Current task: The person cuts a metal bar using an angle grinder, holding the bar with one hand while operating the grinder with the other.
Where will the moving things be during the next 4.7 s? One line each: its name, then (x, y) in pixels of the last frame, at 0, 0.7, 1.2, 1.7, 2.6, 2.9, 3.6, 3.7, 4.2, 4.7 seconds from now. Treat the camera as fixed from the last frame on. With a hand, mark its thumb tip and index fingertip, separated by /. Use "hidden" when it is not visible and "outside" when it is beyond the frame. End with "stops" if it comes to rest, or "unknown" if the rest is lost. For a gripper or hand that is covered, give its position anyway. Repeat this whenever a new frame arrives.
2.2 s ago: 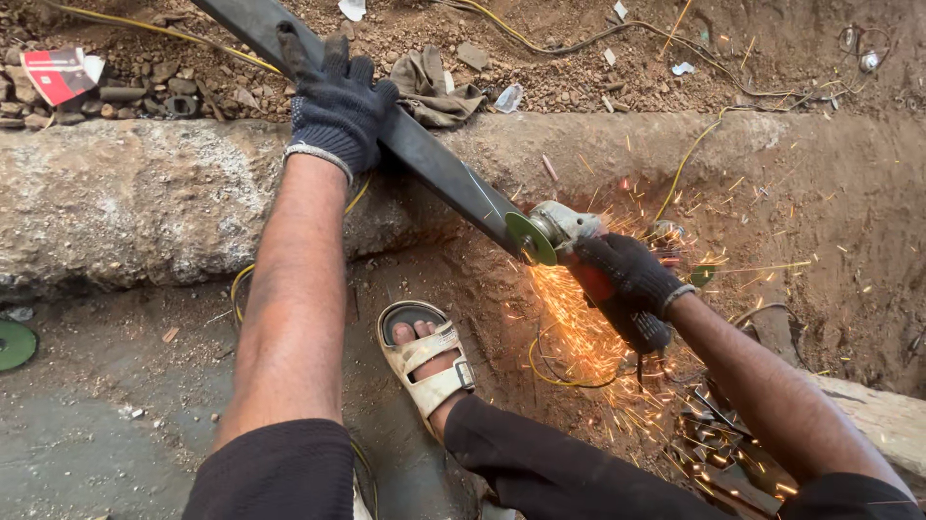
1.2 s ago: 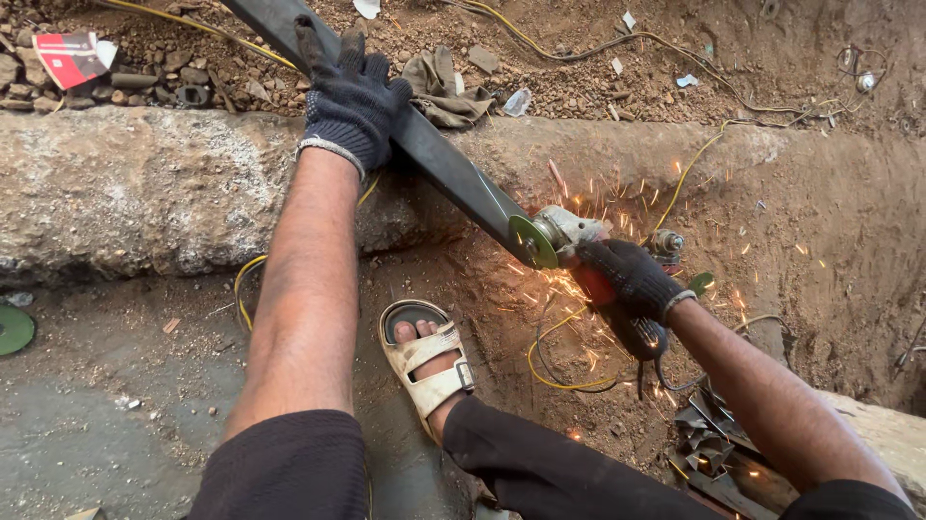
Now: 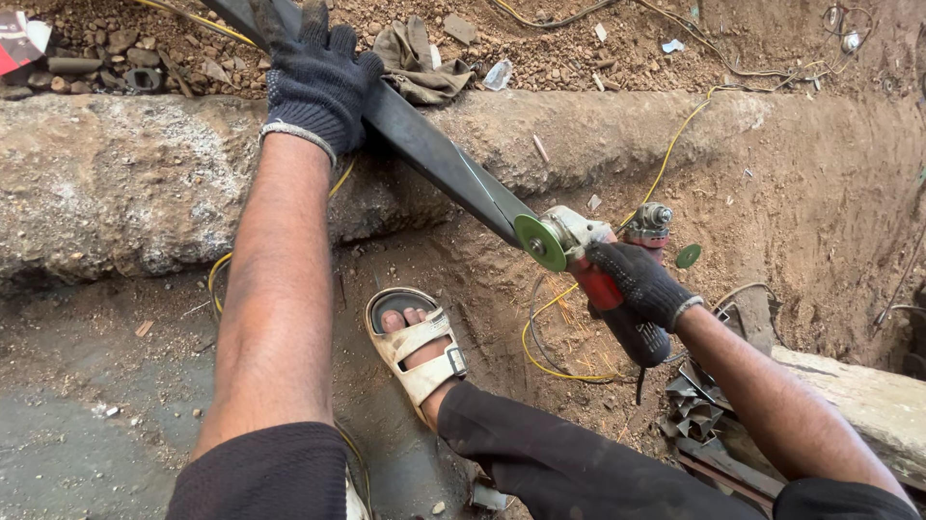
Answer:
dark grey rectangular metal bar: (373, 101) (375, 96) (376, 97) (369, 95) (369, 87) (369, 90) (363, 82) stops
red and black angle grinder with green disc: (596, 282) (594, 273) (593, 275) (586, 260) (585, 249) (585, 246) (578, 239) (579, 238) (582, 234) (583, 230)
left hand: (354, 124)/(369, 59) (356, 116)/(368, 58) (358, 119)/(373, 56) (360, 115)/(373, 59) (366, 93)/(374, 56) (368, 96)/(376, 56) (385, 80)/(384, 59) (386, 85)/(385, 60) (378, 95)/(385, 62) (380, 90)/(387, 59)
right hand: (597, 253)/(590, 263) (599, 263)/(587, 250) (599, 272)/(586, 246) (584, 257)/(572, 228) (575, 244)/(570, 222) (581, 242)/(573, 220) (578, 241)/(567, 205) (577, 238)/(567, 203) (587, 244)/(575, 203) (585, 244)/(573, 198)

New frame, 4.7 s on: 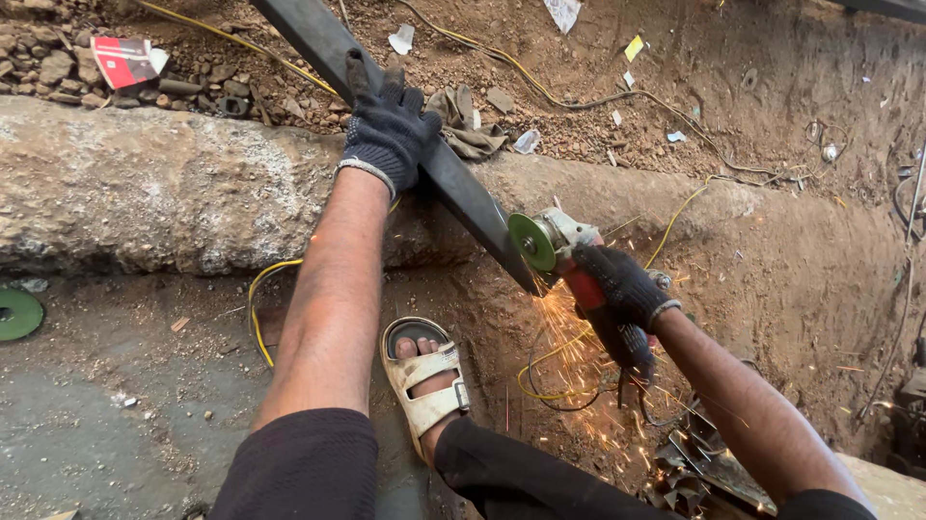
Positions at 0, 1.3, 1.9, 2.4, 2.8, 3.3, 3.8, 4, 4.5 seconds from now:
red and black angle grinder with green disc: (583, 285) (580, 274) (580, 270) (580, 275) (577, 267) (578, 265) (577, 271) (576, 270) (569, 254)
right hand: (584, 298)/(576, 256) (581, 279)/(572, 248) (579, 287)/(571, 244) (580, 278)/(570, 243) (580, 271)/(569, 238) (579, 267)/(567, 235) (575, 273)/(567, 232) (577, 272)/(567, 232) (568, 257)/(560, 220)

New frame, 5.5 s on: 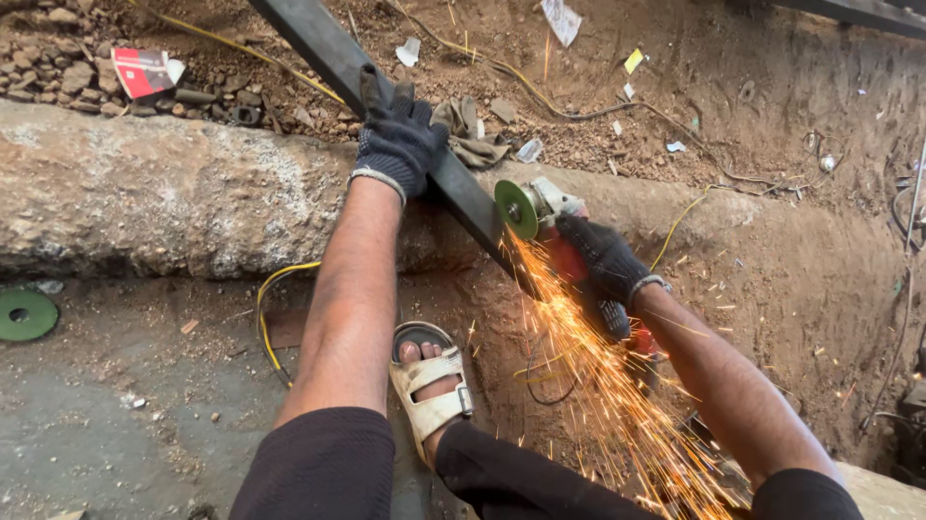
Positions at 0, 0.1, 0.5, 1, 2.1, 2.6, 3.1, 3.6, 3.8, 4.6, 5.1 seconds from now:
dark grey rectangular metal bar: (417, 144) (417, 145) (419, 144) (420, 143) (409, 146) (407, 147) (408, 141) (385, 120) (378, 111) (365, 102) (279, 299)
red and black angle grinder with green disc: (566, 256) (564, 253) (567, 258) (569, 261) (584, 293) (584, 300) (598, 330) (576, 369) (580, 364) (628, 389) (618, 374)
left hand: (437, 147)/(441, 125) (438, 146)/(442, 123) (436, 145)/(441, 125) (432, 152)/(442, 120) (424, 160)/(430, 128) (417, 166)/(428, 129) (418, 158)/(429, 126) (414, 156)/(424, 118) (405, 161)/(423, 115) (451, 181)/(399, 114) (413, 327)/(326, 302)
right hand: (566, 248)/(558, 223) (566, 252)/(560, 226) (566, 261)/(560, 224) (570, 258)/(560, 228) (583, 309)/(574, 258) (583, 299)/(573, 272) (602, 325)/(595, 305) (617, 349)/(562, 357) (614, 347)/(562, 351) (658, 372)/(611, 367) (646, 357)/(600, 344)

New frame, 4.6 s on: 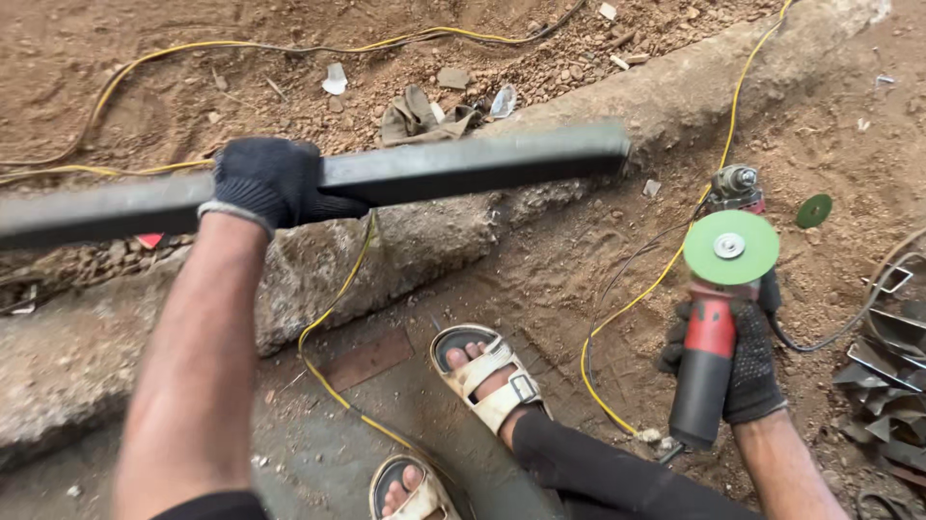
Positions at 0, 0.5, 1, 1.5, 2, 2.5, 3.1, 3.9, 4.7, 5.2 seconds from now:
dark grey rectangular metal bar: (275, 192) (277, 368) (319, 384) (300, 396) (300, 396) (300, 396) (300, 396) (329, 412) (305, 405) (307, 409)
red and black angle grinder with green disc: (710, 326) (682, 315) (667, 315) (595, 278) (539, 267) (542, 281) (562, 277) (613, 296) (572, 260) (575, 256)
left hand: (363, 217)/(304, 184) (374, 358)/(312, 357) (355, 374)/(309, 394) (500, 388)/(466, 343) (569, 364)/(534, 338) (574, 375)/(534, 347) (556, 364)/(513, 324) (367, 332)/(352, 322) (374, 352)/(349, 332) (377, 351)/(352, 331)
right hand: (742, 296)/(687, 303) (707, 286)/(657, 283) (684, 288)/(642, 285) (619, 255)/(580, 259) (580, 227)/(533, 227) (581, 232)/(525, 254) (613, 228)/(549, 251) (626, 246)/(611, 272) (567, 236)/(558, 234) (570, 235)/(560, 229)

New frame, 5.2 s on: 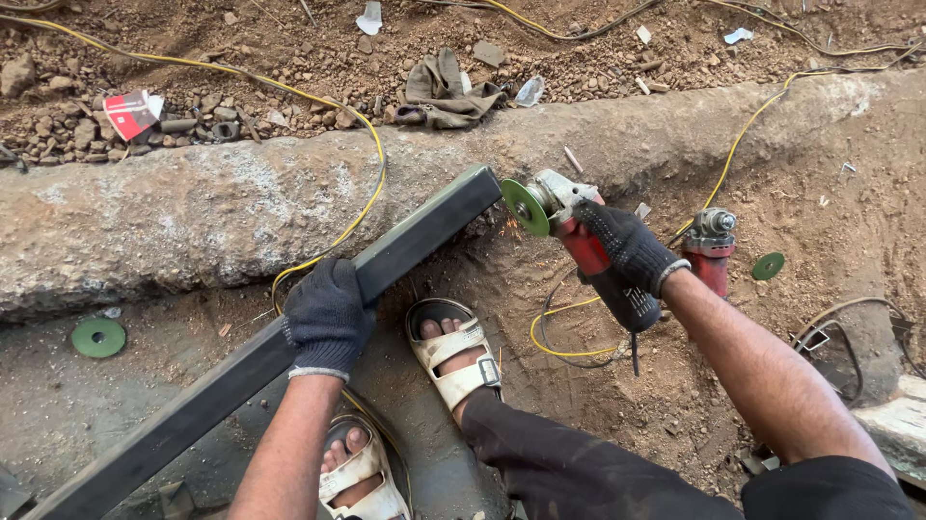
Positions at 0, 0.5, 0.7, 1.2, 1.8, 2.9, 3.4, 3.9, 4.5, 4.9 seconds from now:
red and black angle grinder with green disc: (584, 250) (584, 246) (581, 245) (583, 243) (586, 244) (592, 232) (593, 231) stops
left hand: (368, 298)/(348, 272) (371, 295)/(352, 271) (373, 296)/(354, 268) (378, 302)/(356, 268) (379, 299)/(357, 268) (381, 296)/(362, 272) (378, 291)/(361, 272) (383, 293)/(363, 270) stops
right hand: (586, 228)/(576, 220) (585, 216)/(578, 216) (585, 217)/(579, 223) (590, 229)/(578, 216) (592, 220)/(584, 218) (598, 219)/(587, 202) (598, 216)/(589, 202) (598, 214)/(589, 200) (596, 224)/(586, 200) (593, 206)/(588, 193)

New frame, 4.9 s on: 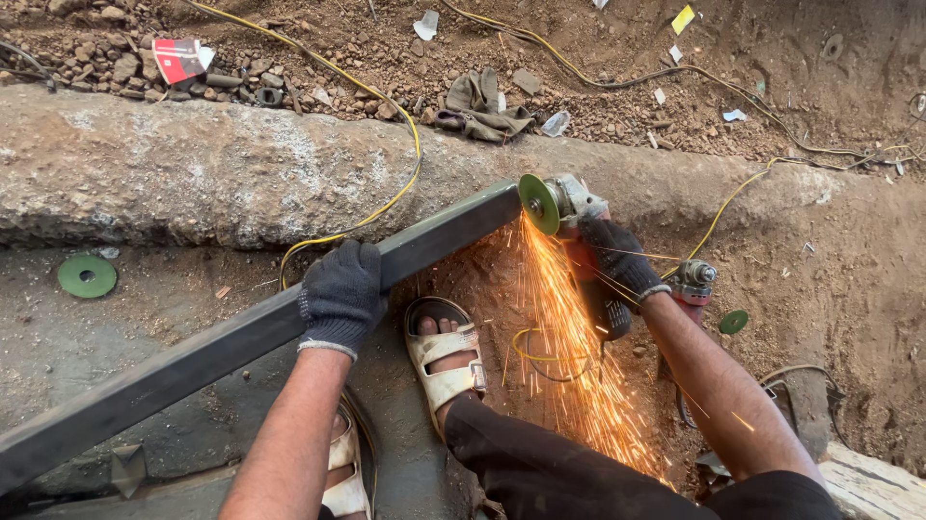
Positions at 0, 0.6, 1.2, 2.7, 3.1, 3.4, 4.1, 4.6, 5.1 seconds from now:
red and black angle grinder with green disc: (582, 257) (586, 256) (588, 256) (587, 249) (604, 254) (591, 291) (574, 311) stops
left hand: (382, 289)/(368, 256) (384, 291)/(370, 258) (386, 294)/(373, 256) (385, 288)/(373, 255) (386, 286)/(371, 251) (387, 287)/(369, 245) (413, 281)/(379, 238) (415, 281)/(382, 236) (387, 282)/(367, 247)
right hand: (587, 240)/(583, 228) (594, 243)/(588, 227) (592, 242)/(586, 226) (583, 257)/(586, 217) (644, 213)/(590, 233) (636, 266)/(578, 274) (617, 282)/(558, 286) (619, 291)/(559, 292) (622, 290)/(560, 288)

